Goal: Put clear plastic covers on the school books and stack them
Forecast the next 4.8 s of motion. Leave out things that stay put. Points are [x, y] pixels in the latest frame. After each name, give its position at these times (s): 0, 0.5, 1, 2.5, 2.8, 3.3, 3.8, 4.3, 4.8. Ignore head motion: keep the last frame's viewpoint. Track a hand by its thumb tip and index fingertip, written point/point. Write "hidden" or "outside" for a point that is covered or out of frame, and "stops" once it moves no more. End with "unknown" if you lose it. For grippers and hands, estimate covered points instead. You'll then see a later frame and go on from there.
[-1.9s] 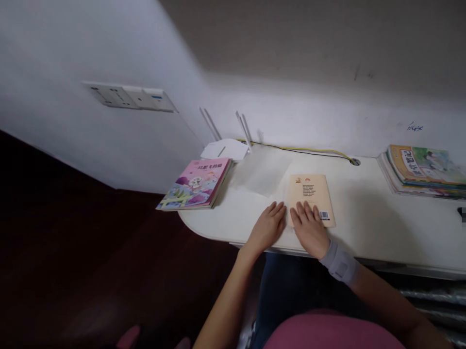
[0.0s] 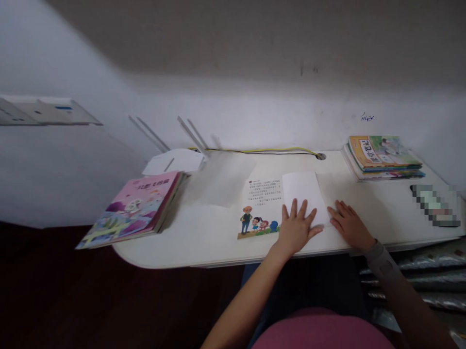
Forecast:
yellow picture book: [282, 204] [284, 206] [285, 205] [295, 205] [293, 203] [296, 205] [300, 203] [304, 204] [304, 203]
clear plastic book cover: [284, 206] [285, 207] [286, 206] [292, 206] [290, 205] [292, 206] [295, 206] [299, 205] [301, 204]
left hand: [321, 229]/[317, 210] [327, 230]/[319, 209] [327, 230]/[320, 209] [308, 223]/[299, 199] [273, 222]/[261, 205] [273, 222]/[261, 208] [274, 222]/[263, 210] [272, 223]/[263, 211] [252, 215]/[251, 220]
right hand: [332, 221]/[328, 209] [332, 221]/[330, 207] [334, 221]/[336, 201] [334, 217]/[337, 198] [294, 229]/[294, 208] [285, 238]/[283, 215] unknown

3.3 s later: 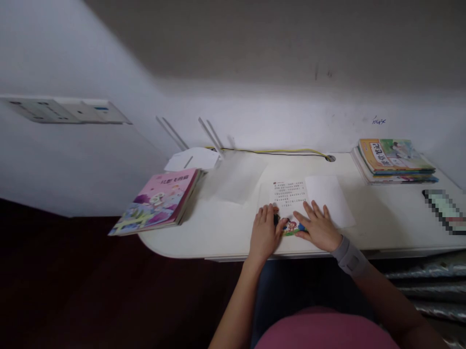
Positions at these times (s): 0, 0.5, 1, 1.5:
left hand: [284, 220]/[272, 206] [285, 220]/[275, 208] [283, 221]/[274, 209] [265, 212]/[263, 217]

